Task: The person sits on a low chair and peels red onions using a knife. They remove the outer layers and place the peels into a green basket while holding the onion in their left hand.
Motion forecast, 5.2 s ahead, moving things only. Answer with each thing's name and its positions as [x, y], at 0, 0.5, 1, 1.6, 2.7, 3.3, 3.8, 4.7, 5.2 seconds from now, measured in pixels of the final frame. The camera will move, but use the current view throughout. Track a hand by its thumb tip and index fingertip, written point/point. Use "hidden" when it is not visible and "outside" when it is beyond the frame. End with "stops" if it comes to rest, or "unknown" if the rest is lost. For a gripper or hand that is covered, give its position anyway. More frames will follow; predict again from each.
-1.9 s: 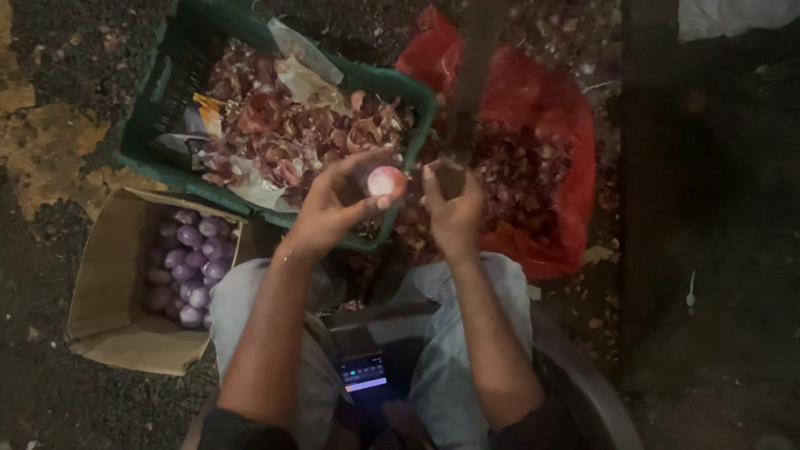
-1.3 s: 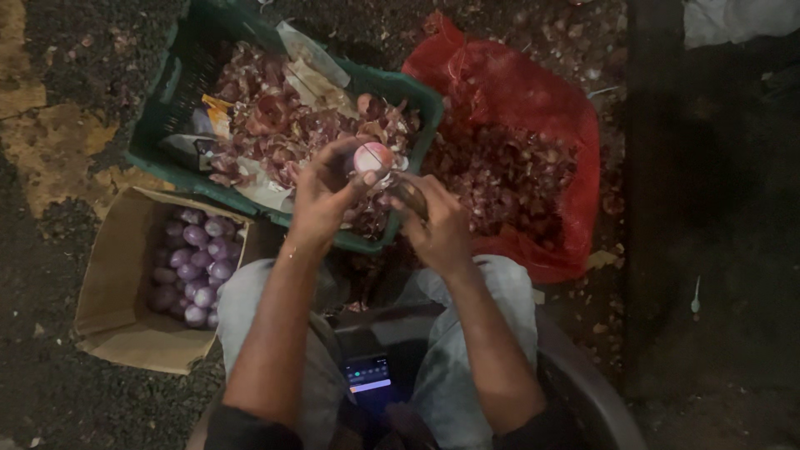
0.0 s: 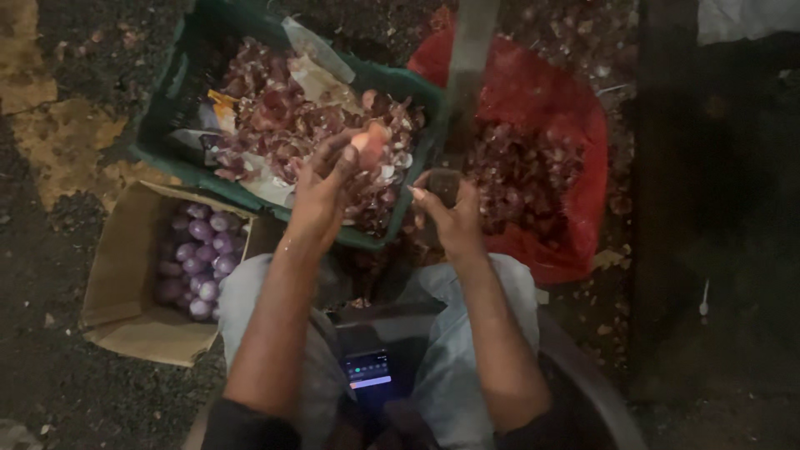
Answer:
long knife with dark handle: [462, 90] [467, 32] outside outside outside outside outside outside [68, 374]
small red onion: [368, 148] [351, 105] outside outside outside outside outside outside hidden
left hand: [350, 149]/[359, 133] [347, 109]/[353, 102] outside outside outside outside outside outside outside
right hand: [416, 191]/[419, 188] [405, 143]/[408, 138] outside/[48, 168] outside outside outside outside outside [12, 422]/[44, 384]

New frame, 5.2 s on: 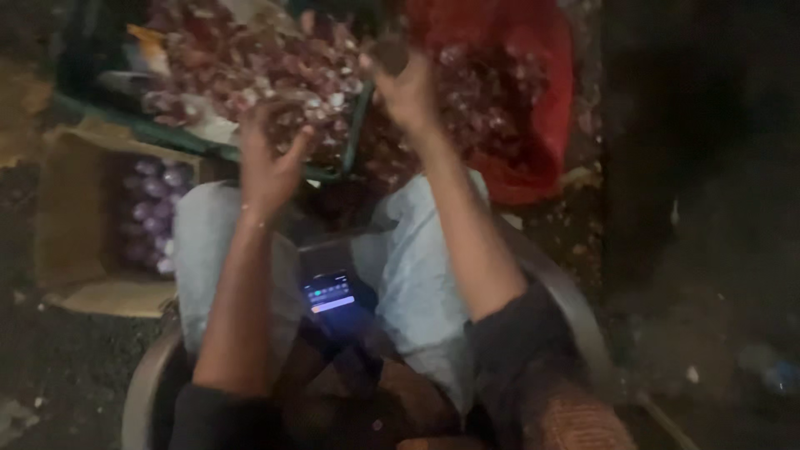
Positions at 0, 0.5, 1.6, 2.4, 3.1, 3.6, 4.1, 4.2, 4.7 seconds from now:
long knife with dark handle: [394, 25] [422, 81] [306, 93] [299, 37] outside [312, 80] [302, 56] [295, 49] outside
red onion: hidden hidden [290, 104] [313, 71] [298, 70] [279, 83] [292, 88] [298, 92] [329, 68]
left hand: [309, 129]/[289, 103] [429, 136]/[422, 129] [248, 83]/[290, 79] [275, 60]/[311, 40] [294, 48]/[285, 40] [230, 52]/[285, 56] [254, 47]/[294, 44] [264, 64]/[288, 46] [296, 56]/[327, 46]
right hand: [364, 59]/[370, 46] [423, 116]/[431, 115] [344, 149]/[338, 163] [332, 88]/[318, 118] [345, 68]/[355, 56] [339, 139]/[327, 153] [331, 126]/[321, 141] [327, 128]/[324, 146] [317, 101]/[328, 72]

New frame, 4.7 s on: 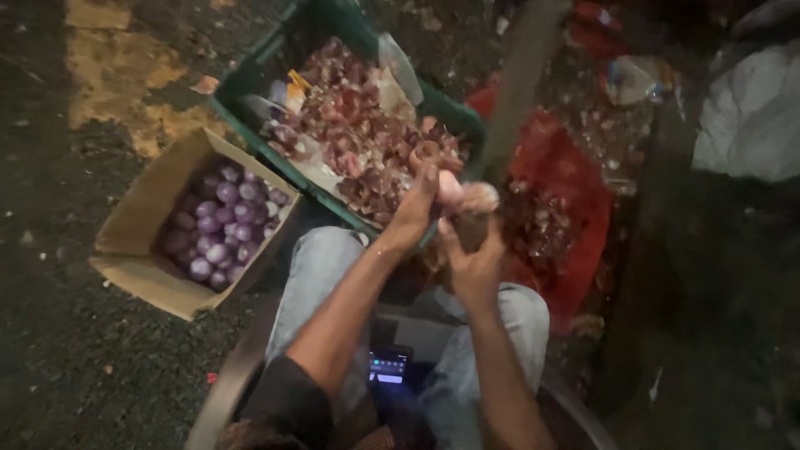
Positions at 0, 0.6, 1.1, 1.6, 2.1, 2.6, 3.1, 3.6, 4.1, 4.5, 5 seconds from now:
long knife with dark handle: [502, 125] [446, 111] [499, 133] [478, 195] [471, 227] [442, 190] [438, 162] [493, 141] [465, 144] [500, 157] [482, 144]
red onion: [445, 189] [416, 171] [446, 178] [441, 206] [433, 235] [419, 182] [423, 171] [414, 166] [433, 196] stops
left hand: [425, 171]/[448, 169] [445, 180]/[420, 154] [437, 186]/[429, 145] [445, 220]/[439, 189] [442, 251]/[433, 213] [423, 209]/[413, 164] [432, 195]/[415, 160] [423, 179]/[399, 157] [442, 213]/[426, 180] stops
right hand: [443, 224]/[462, 206] [443, 196]/[456, 188] [449, 194]/[452, 183] [443, 216]/[460, 195] [436, 254]/[448, 232] [427, 246]/[429, 238] [433, 233]/[442, 210] [464, 192]/[458, 188] [450, 208]/[456, 199] [453, 217]/[452, 210] [447, 211]/[450, 207]

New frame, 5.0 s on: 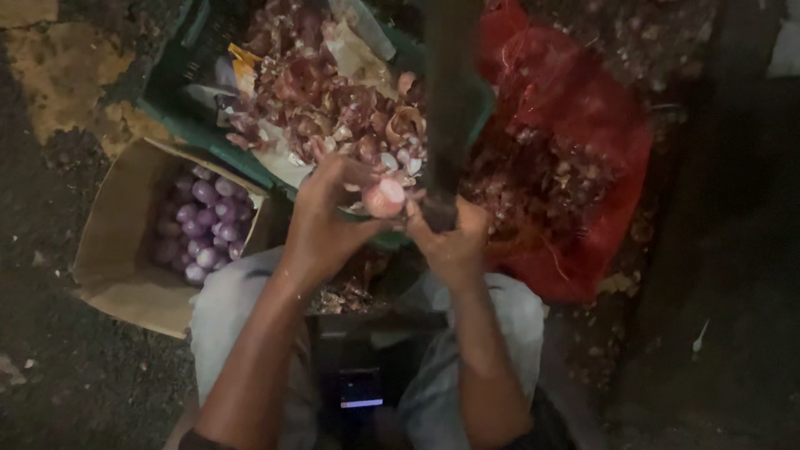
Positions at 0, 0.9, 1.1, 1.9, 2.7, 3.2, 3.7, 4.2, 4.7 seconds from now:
long knife with dark handle: [448, 112] [374, 113] [393, 112] [525, 133] [353, 133] [489, 128] [521, 123] [459, 117] [362, 135]
red onion: [384, 198] [367, 175] [375, 182] [388, 200] [370, 172] [389, 198] [392, 200] [390, 193] [373, 171]
left hand: [399, 219]/[371, 179] [385, 196]/[344, 160] [390, 207]/[351, 170] [384, 222]/[387, 176] [377, 197]/[367, 144] [389, 222]/[389, 169] [399, 232]/[395, 167] [385, 222]/[391, 158] [368, 187]/[363, 155]
right hand: [411, 205]/[415, 199] [397, 224]/[406, 207] [400, 203]/[410, 196] [439, 183]/[446, 176] [391, 223]/[403, 198] [418, 200]/[426, 183] [444, 183]/[449, 173] [404, 207]/[416, 172] [390, 214]/[405, 186]

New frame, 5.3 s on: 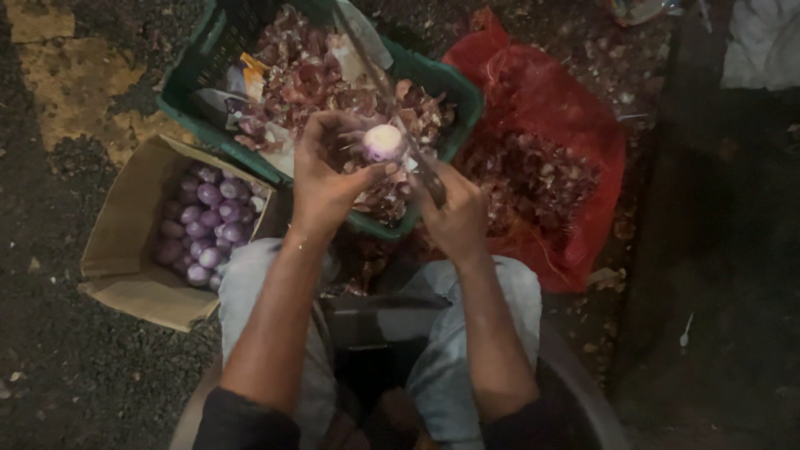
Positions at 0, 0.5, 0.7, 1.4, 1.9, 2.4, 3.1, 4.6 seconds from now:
long knife with dark handle: [388, 100] [473, 101] [495, 103] [494, 105] [509, 109] [550, 115] [453, 95] [382, 109]
red onion: [384, 144] [397, 157] [405, 164] [407, 165] [396, 164] [389, 151] stops
left hand: [392, 169]/[356, 125] [400, 181]/[377, 133] [404, 189]/[382, 140] [403, 184]/[384, 139] [388, 171]/[383, 135] [379, 154]/[386, 121] [371, 145]/[389, 133] [376, 146]/[389, 142]
right hand: [409, 177]/[421, 155] [424, 171]/[430, 159] [440, 163]/[442, 158] [440, 163]/[442, 158] [449, 160]/[453, 156] [463, 160]/[471, 151] [420, 172]/[426, 153] [408, 182]/[413, 167]

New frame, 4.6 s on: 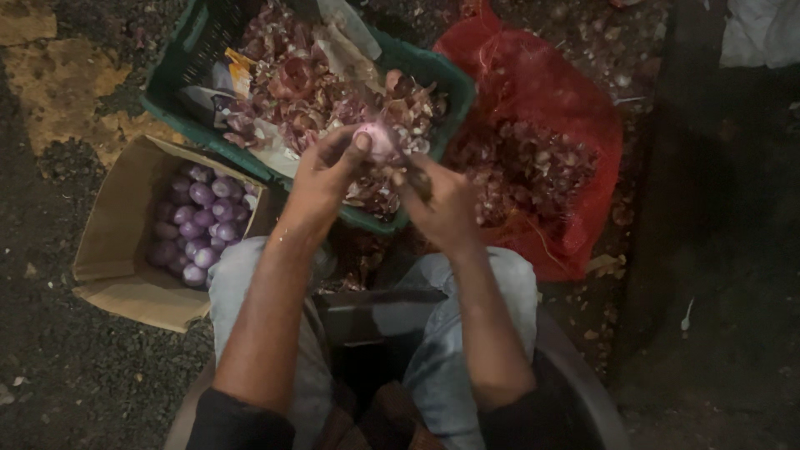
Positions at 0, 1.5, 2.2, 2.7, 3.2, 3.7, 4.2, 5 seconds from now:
long knife with dark handle: [369, 100] [473, 94] [456, 92] [456, 97] [474, 95] [425, 107] [437, 110] [510, 152]
red onion: [374, 141] [374, 148] [374, 148] [381, 151] [354, 135] hidden hidden hidden
left hand: [363, 138]/[377, 133] [349, 132]/[378, 134] [349, 131]/[378, 132] [354, 132]/[382, 134] [324, 114]/[332, 106] [277, 169]/[249, 139] [391, 165]/[392, 152] [469, 216]/[469, 211]
right hand: [399, 174]/[404, 159] [418, 155]/[421, 153] [407, 166]/[410, 147] [412, 158]/[414, 150] [422, 145]/[429, 149] [389, 153]/[387, 139] [403, 125]/[422, 98] [499, 168]/[510, 163]

